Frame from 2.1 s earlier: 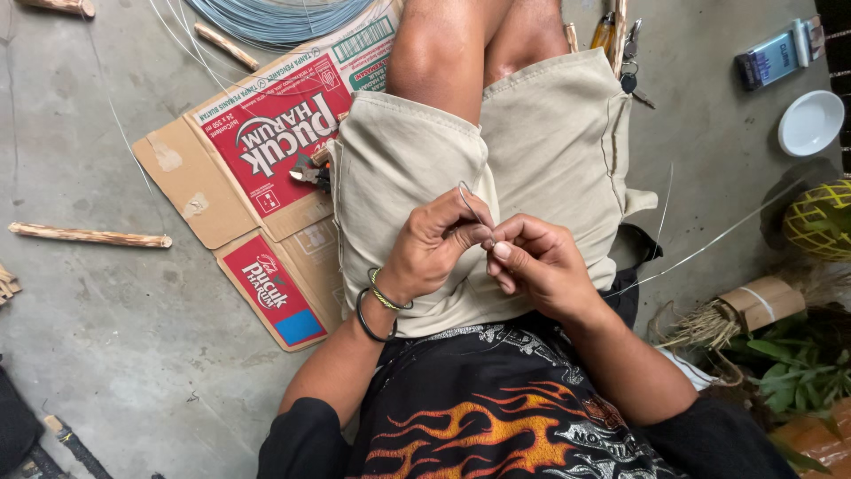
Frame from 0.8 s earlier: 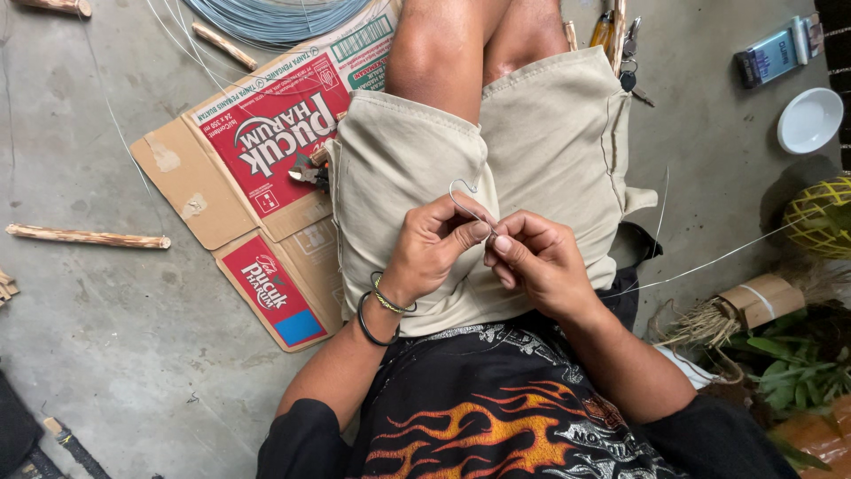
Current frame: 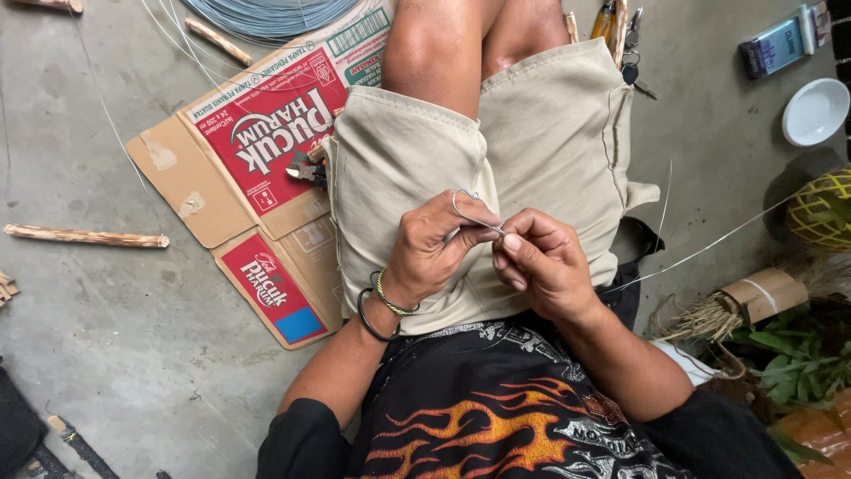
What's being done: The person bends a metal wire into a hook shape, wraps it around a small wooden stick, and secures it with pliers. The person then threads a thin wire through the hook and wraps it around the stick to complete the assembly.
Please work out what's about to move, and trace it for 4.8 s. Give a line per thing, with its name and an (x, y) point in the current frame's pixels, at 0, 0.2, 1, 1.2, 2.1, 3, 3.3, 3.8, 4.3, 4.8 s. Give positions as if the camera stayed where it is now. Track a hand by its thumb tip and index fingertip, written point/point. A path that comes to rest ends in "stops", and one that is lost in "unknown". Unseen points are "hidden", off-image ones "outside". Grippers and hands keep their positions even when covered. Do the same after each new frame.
metal wire hook: (472, 218) (470, 218) (464, 220) (495, 229) (498, 263) (498, 265) (499, 262) (501, 267) (499, 257) (487, 258)
long thin wire strands: (691, 254) (691, 255) (684, 261) (671, 255) (664, 246) (652, 234) (661, 236) (656, 234) (657, 235) (653, 245)
left hand: (494, 232)/(493, 219) (493, 231)/(492, 225) (476, 257)/(491, 237) (478, 258)/(492, 229) (476, 268)/(499, 250) (476, 273)/(496, 246) (480, 271)/(496, 247) (483, 276)/(503, 247) (483, 264)/(500, 238) (472, 266)/(496, 234)
right hand: (513, 236)/(505, 243) (513, 235)/(506, 241) (509, 228)/(508, 236) (508, 231)/(506, 246) (510, 261)/(506, 270) (515, 263)/(506, 270) (512, 261)/(508, 262) (509, 260)/(508, 261) (512, 255)/(507, 253) (499, 255)/(497, 255)

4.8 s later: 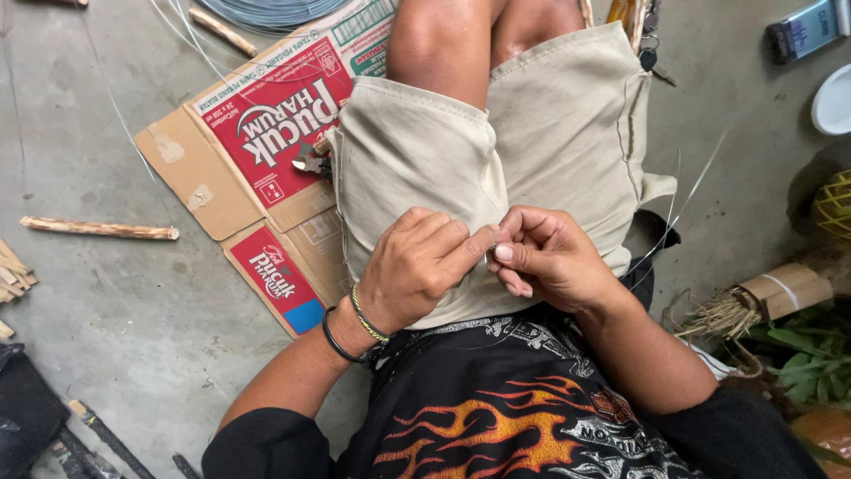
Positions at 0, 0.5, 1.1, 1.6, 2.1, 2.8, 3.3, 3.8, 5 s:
metal wire hook: (489, 250) (478, 251) (476, 251) (478, 243) (480, 243) (482, 240) (483, 238) (459, 248) (387, 235)
long thin wire strands: (664, 237) (657, 234) (656, 230) (658, 242) (658, 239) (661, 235) (662, 236) (657, 241) (608, 227)
left hand: (473, 258)/(497, 226) (464, 255)/(477, 235) (462, 254)/(472, 235) (455, 249)/(471, 226) (445, 245)/(470, 227) (458, 245)/(473, 231) (461, 240)/(473, 229) (438, 251)/(446, 234) (404, 239)/(388, 228)
right hand: (502, 247)/(501, 247) (489, 246)/(489, 248) (488, 248)/(485, 248) (495, 247)/(484, 242) (496, 244)/(486, 238) (482, 272)/(481, 242) (485, 262)/(486, 235) (477, 279)/(470, 257) (613, 5)/(608, 3)

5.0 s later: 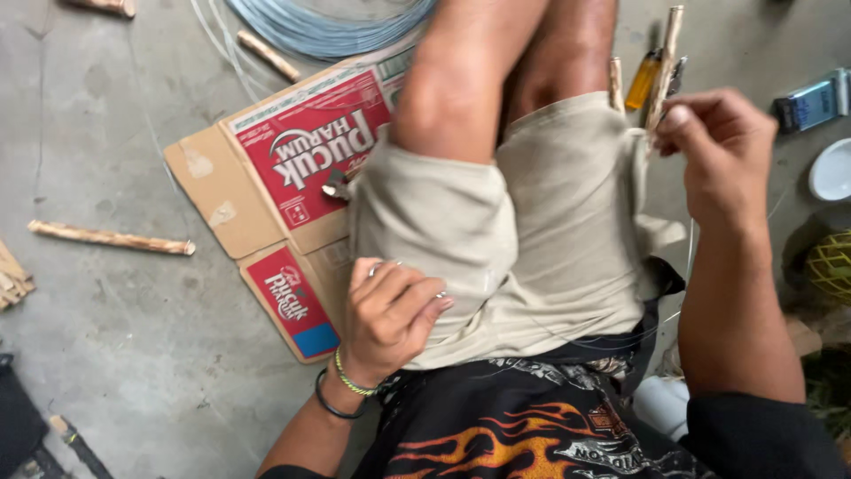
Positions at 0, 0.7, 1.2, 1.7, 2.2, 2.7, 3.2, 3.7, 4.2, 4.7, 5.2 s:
metal wire hook: (436, 294) (427, 273) (445, 310) (447, 343) (447, 338) (456, 348) (460, 380) (421, 298) (413, 297) (481, 338) (504, 349)
long thin wire strands: (658, 326) (618, 352) (597, 405) (598, 429) (583, 428) (664, 397) (521, 357) (547, 152) (538, 214) (626, 314) (623, 377)
dark metal pliers: hidden hidden hidden hidden (714, 290) (532, 368) (574, 347) (483, 208) (542, 310) (521, 356) (526, 350)
left hand: (451, 300)/(439, 289) (438, 276)/(426, 264) (449, 330)/(456, 317) (446, 362)/(457, 354) (448, 352)/(460, 353) (446, 354)/(464, 345) (447, 381)/(467, 376) (416, 315)/(429, 297) (415, 307)/(421, 290) (477, 341)/(484, 329) (498, 350)/(506, 339)
right hand: (671, 112)/(666, 108) (529, 163)/(527, 138) (534, 219)/(529, 200) (596, 216)/(599, 199) (747, 263)/(698, 250) (515, 380)/(529, 351) (571, 340)/(573, 324) (463, 219)/(475, 191) (525, 319)/(520, 292) (506, 376)/(501, 345) (514, 368)/(517, 343)

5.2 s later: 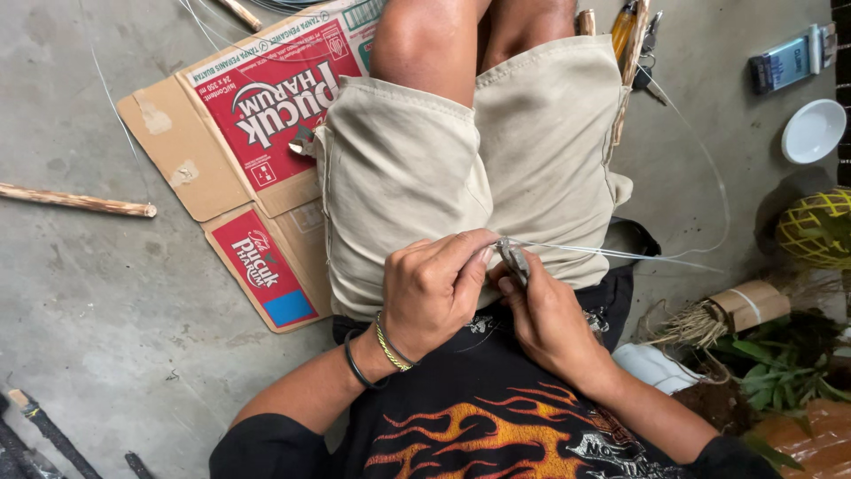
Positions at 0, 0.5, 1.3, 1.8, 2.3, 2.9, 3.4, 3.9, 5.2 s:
metal wire hook: (492, 245) (488, 247) (488, 254) (489, 257) (495, 264) (504, 273) (506, 277) (533, 275) (521, 246)
long thin wire strands: (612, 253) (610, 257) (604, 263) (608, 259) (607, 264) (618, 270) (619, 271) (640, 280) (666, 242)
dark metal pliers: (515, 263) (507, 261) (504, 265) (506, 270) (509, 275) (517, 281) (518, 284) (549, 285) (540, 268)
left hand: (486, 246)/(494, 236) (483, 254)/(483, 247) (484, 262)/(485, 249) (483, 271)/(485, 256) (494, 274)/(489, 268) (504, 289)/(504, 278) (506, 292)/(503, 282) (531, 291)/(528, 284) (538, 240)/(531, 244)
right hand: (503, 282)/(505, 258) (496, 277)/(502, 242) (497, 276)/(505, 240) (500, 277)/(504, 253) (498, 280)/(506, 250) (462, 269)/(482, 260) (473, 277)/(495, 278) (505, 281)/(526, 280) (521, 270)/(527, 263)

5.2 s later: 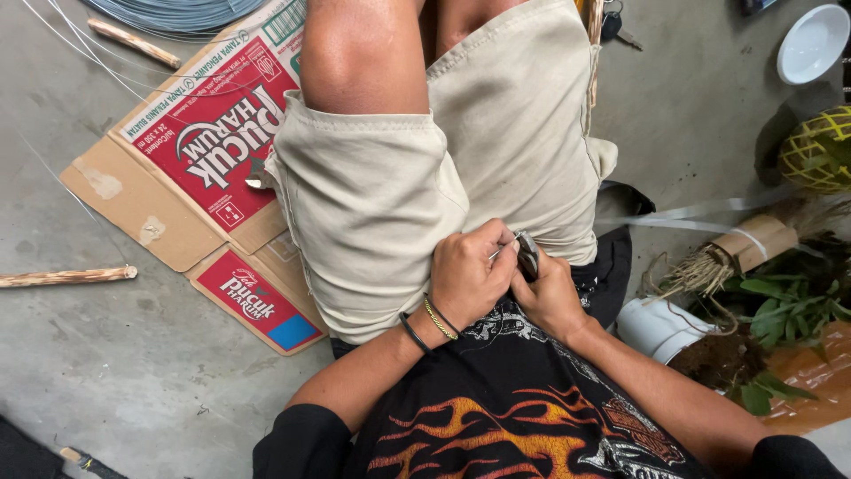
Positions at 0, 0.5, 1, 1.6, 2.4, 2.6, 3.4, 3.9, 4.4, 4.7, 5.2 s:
metal wire hook: (497, 251) (497, 248) (461, 257) (446, 291) (437, 285) (439, 290) (458, 272) (460, 277) (461, 285) (466, 296) (472, 300)
long thin wire strands: (652, 220) (628, 105) (545, 139) (480, 273) (631, 236) (629, 230) (639, 241) (638, 251) (640, 217) (647, 216) (639, 200)
left hand: (514, 242)/(508, 247) (514, 243)/(513, 243) (477, 251)/(480, 241) (459, 284)/(464, 279) (457, 297)/(451, 278) (468, 298)/(454, 281) (454, 286)/(456, 260) (458, 281)/(463, 265) (462, 304)/(465, 281) (480, 312)/(468, 293) (490, 307)/(467, 284)
right hand: (507, 264)/(513, 255) (532, 283)/(536, 280) (528, 245)/(525, 195) (469, 285)/(479, 254) (479, 283)/(465, 263) (477, 284)/(470, 269) (480, 267)/(470, 253) (477, 269)/(473, 248) (485, 278)/(480, 268) (488, 287)/(480, 278) (492, 283)/(484, 274)

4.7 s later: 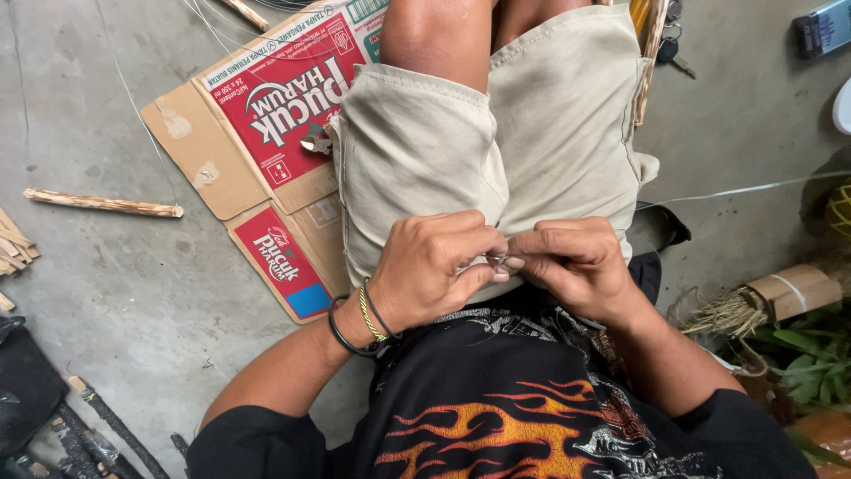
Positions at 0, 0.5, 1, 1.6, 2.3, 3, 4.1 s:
metal wire hook: (495, 258) (500, 261) (506, 257) (509, 260) (513, 269) (524, 263) (517, 260)
long thin wire strands: (685, 198) (680, 182) (678, 153) (660, 191) (663, 194) (674, 200) (688, 217)
left hand: (505, 276)/(497, 255) (516, 271)/(497, 245) (523, 263)/(490, 263) (516, 262)/(497, 260) (505, 280)/(521, 257) (497, 266)/(523, 243) (520, 253)/(514, 266)
right hand: (515, 259)/(509, 248) (520, 256)/(513, 246) (518, 272)/(517, 253) (521, 279)/(520, 266) (532, 279)/(527, 266) (536, 276)/(532, 258) (535, 270)/(532, 254)

